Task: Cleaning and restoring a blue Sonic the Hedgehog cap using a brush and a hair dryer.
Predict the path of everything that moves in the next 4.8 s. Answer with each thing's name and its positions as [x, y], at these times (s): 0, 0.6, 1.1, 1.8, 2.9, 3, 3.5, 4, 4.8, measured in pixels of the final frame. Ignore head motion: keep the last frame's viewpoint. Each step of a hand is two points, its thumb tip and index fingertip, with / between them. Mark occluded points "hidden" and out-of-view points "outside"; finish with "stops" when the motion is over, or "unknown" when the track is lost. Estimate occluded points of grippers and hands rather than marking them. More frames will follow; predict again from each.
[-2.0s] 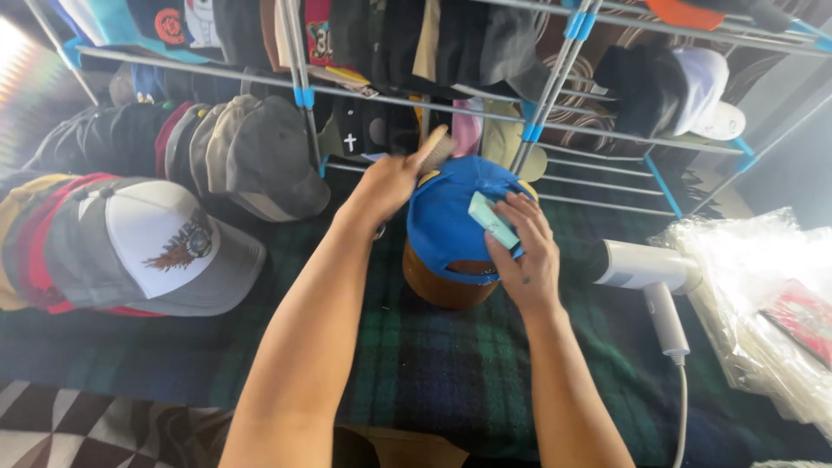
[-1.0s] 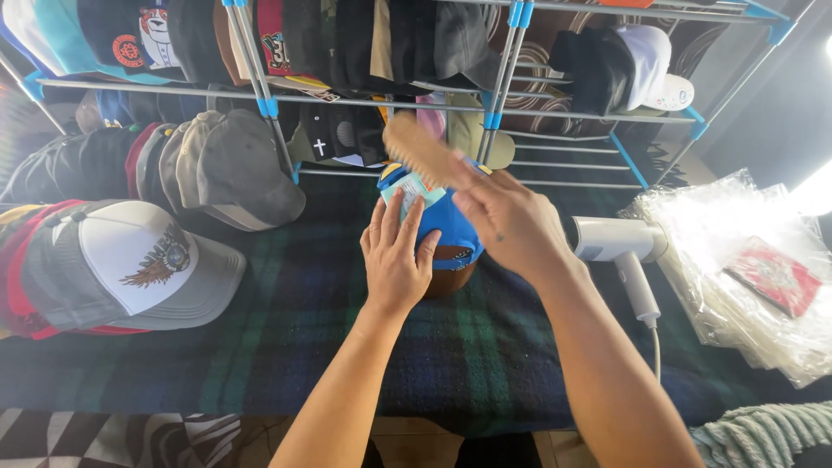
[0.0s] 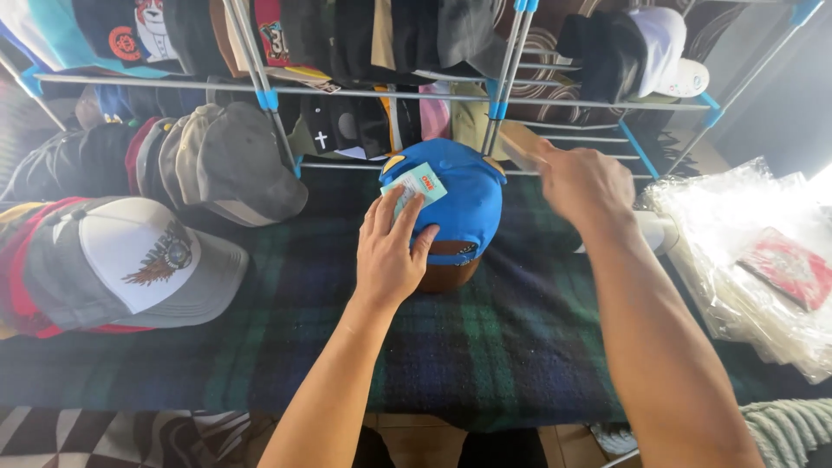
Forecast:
wooden brush: [533, 151] [520, 229] [496, 227] [543, 274] [551, 283] stops
left hand: [437, 226]/[422, 195] [433, 226]/[416, 198] [431, 226]/[418, 196] [414, 150]/[426, 136] [396, 221]/[384, 205] [394, 225]/[382, 207] [393, 228]/[381, 207] [397, 225]/[384, 202] [398, 234]/[384, 209]
right hand: [556, 165]/[537, 160] [521, 247]/[528, 223] [493, 256]/[507, 233] [550, 281]/[548, 277] [509, 206]/[473, 194] [509, 207]/[473, 196] [513, 208]/[475, 196] [516, 205]/[475, 192] [520, 216]/[467, 208]

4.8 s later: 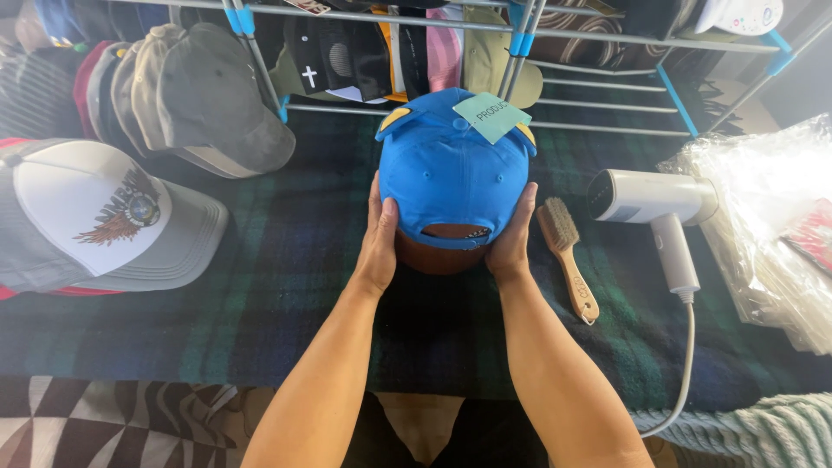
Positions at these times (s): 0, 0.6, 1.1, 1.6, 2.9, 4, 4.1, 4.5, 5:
white hair dryer: [657, 199] [669, 201] [684, 188] [550, 255] [361, 90] [335, 241] [337, 241] [337, 240] [312, 186]
left hand: [396, 200]/[381, 168] [386, 203]/[382, 172] [377, 205]/[365, 178] [538, 440]/[496, 329] [375, 165]/[338, 153] [352, 267]/[362, 282] [352, 271]/[364, 279] [355, 266]/[363, 279] [326, 220]/[326, 243]
right hand: [544, 182]/[480, 170] [668, 209]/[702, 205] [661, 269]/[689, 244] [532, 365]/[588, 354] [546, 140]/[507, 123] [546, 132]/[489, 118] stops

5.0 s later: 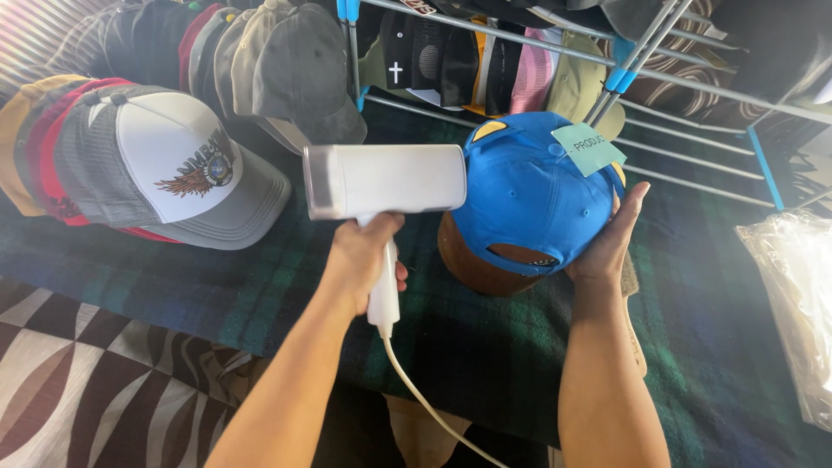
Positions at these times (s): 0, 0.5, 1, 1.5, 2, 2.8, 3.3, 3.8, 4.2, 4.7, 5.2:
white hair dryer: [385, 181] [375, 158] [420, 245] [401, 264] [384, 263] [375, 228] [402, 188] [376, 244] [401, 255] [396, 130] [381, 141]
left hand: [400, 218]/[391, 240] [392, 193]/[381, 211] [454, 285]/[456, 291] [432, 292]/[437, 306] [416, 287]/[409, 306] [407, 261]/[391, 277] [422, 231]/[402, 225] [409, 278]/[397, 300] [427, 292]/[419, 277] [399, 165]/[392, 185] [389, 177]/[376, 183]
right hand: [651, 180]/[590, 150] [649, 181]/[592, 154] [653, 185]/[599, 152] [656, 185]/[597, 151] [655, 188]/[597, 153] [653, 188]/[598, 155] [658, 189]/[598, 156] [653, 189]/[610, 156] [644, 188]/[584, 152] [644, 181]/[600, 153] [640, 185]/[600, 150]

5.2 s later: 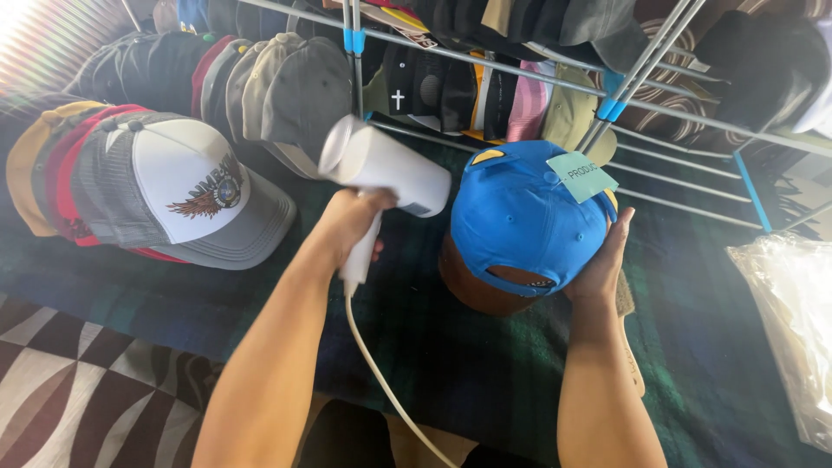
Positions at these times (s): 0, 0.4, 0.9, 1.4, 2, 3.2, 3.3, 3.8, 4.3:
white hair dryer: [385, 166] [405, 272] [395, 208] [405, 172] [417, 285] [383, 175] [372, 175] [564, 124] [444, 119]
blue Sonic cap with paper tag: [530, 217] [533, 217] [535, 217] [534, 217] [535, 217] [531, 218] [531, 218] [534, 236] [533, 221]
left hand: [393, 201]/[380, 207] [427, 308]/[422, 269] [415, 244]/[401, 262] [410, 194]/[401, 213] [439, 317]/[432, 279] [390, 210]/[376, 224] [381, 222]/[362, 236] [522, 175]/[481, 162] [432, 180]/[408, 176]
right hand: [632, 210]/[593, 175] [629, 213]/[580, 182] [632, 213]/[596, 178] [620, 206]/[623, 186] [631, 216]/[585, 181] [631, 216]/[593, 184] stops

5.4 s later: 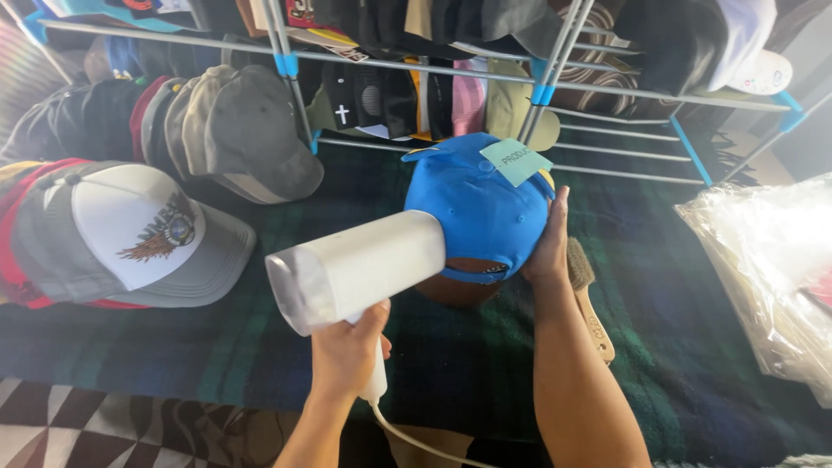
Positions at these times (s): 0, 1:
white hair dryer: [358, 269] [480, 122]
blue Sonic cap with paper tag: [478, 207] [488, 227]
left hand: [382, 303]/[377, 285] [489, 189]/[433, 173]
right hand: [565, 190]/[521, 166] [577, 201]/[536, 183]

